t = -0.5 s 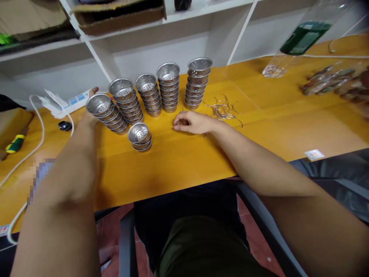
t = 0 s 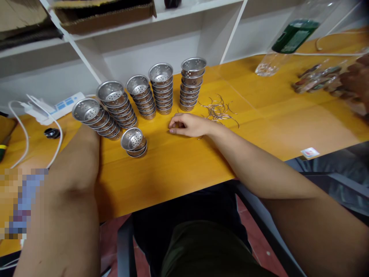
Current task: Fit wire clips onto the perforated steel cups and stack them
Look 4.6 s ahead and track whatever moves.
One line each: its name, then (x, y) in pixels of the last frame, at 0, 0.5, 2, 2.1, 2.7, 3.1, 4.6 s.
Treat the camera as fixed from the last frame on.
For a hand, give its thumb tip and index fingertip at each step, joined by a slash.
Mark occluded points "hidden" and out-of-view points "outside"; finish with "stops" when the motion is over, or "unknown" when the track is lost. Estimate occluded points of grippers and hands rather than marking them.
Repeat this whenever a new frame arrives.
perforated steel cup: hidden hidden (152, 124) (152, 125) (148, 125) (145, 133) (113, 120)
right hand: (169, 133)/(171, 132) (169, 133)/(170, 132) (189, 118)/(184, 118) (193, 119)/(190, 120) (168, 114)/(164, 114) (158, 142)/(150, 144) (186, 92)/(192, 102)

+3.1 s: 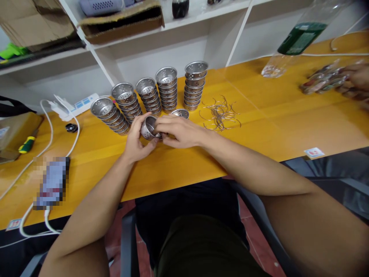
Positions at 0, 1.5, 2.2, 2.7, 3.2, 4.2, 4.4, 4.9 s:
perforated steel cup: (150, 128) (124, 115) (96, 105) stops
left hand: (158, 140)/(151, 114) (139, 136)/(101, 102) (108, 107)/(87, 94) (113, 107)/(87, 88) (98, 102)/(89, 93) (109, 105)/(93, 92) (109, 104)/(95, 95) (93, 117)/(56, 89)
right hand: (162, 137)/(154, 138) (185, 91)/(192, 100) (189, 119)/(190, 117) (190, 120)/(187, 119) (189, 120)/(187, 119) (189, 120)/(187, 120) (187, 121)/(186, 120) (187, 106)/(184, 105)

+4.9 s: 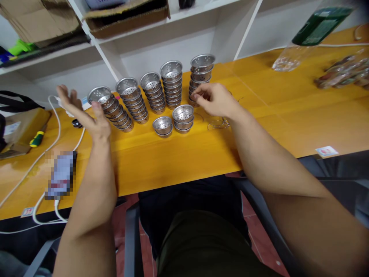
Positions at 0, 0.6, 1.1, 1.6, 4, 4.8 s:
perforated steel cup: (183, 114) (181, 110) (175, 110) (163, 122) (148, 77) (148, 76)
left hand: (98, 112)/(62, 84) (170, 134)/(157, 112) (173, 140)/(155, 99) (171, 146)/(160, 112) (160, 126)/(157, 113) (168, 136)/(157, 113)
right hand: (191, 101)/(188, 100) (185, 124)/(188, 113) (171, 129)/(177, 116) (172, 133)/(182, 130) (150, 86)/(145, 70) (153, 91)/(140, 71)

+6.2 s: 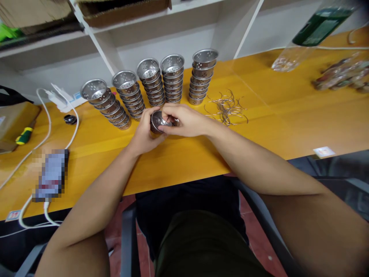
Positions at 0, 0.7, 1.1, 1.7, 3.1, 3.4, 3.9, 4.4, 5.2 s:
perforated steel cup: (160, 122) (156, 116) (157, 113) (168, 82) (173, 57) stops
perforated steel cup: (181, 116) (181, 116) (181, 116) (181, 116) (181, 116) (181, 116) (181, 115) (172, 113) (161, 117)
left hand: (169, 136)/(160, 108) (166, 130)/(149, 104) (164, 127)/(151, 103) (162, 128)/(153, 105) (165, 135)/(153, 109) (162, 133)/(152, 109) (163, 134)/(156, 111) (171, 135)/(160, 105) (170, 131)/(160, 104)
right hand: (159, 128)/(169, 122) (186, 97)/(200, 100) (202, 110)/(211, 108) (165, 98)/(155, 76) (179, 97)/(177, 103) (177, 123)/(183, 122) (184, 124)/(186, 125) (174, 126)/(177, 117) (165, 104)/(179, 114)

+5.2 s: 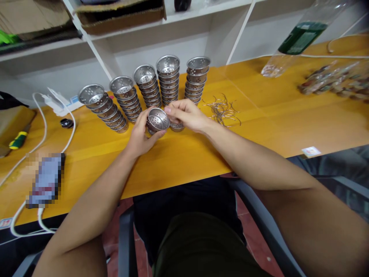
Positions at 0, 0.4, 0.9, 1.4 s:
left hand: (166, 134)/(156, 108) (160, 129)/(146, 108) (157, 129)/(149, 110) (165, 138)/(157, 114)
right hand: (160, 108)/(175, 118) (195, 120)/(202, 118) (198, 114)/(196, 113) (163, 137)/(156, 113)

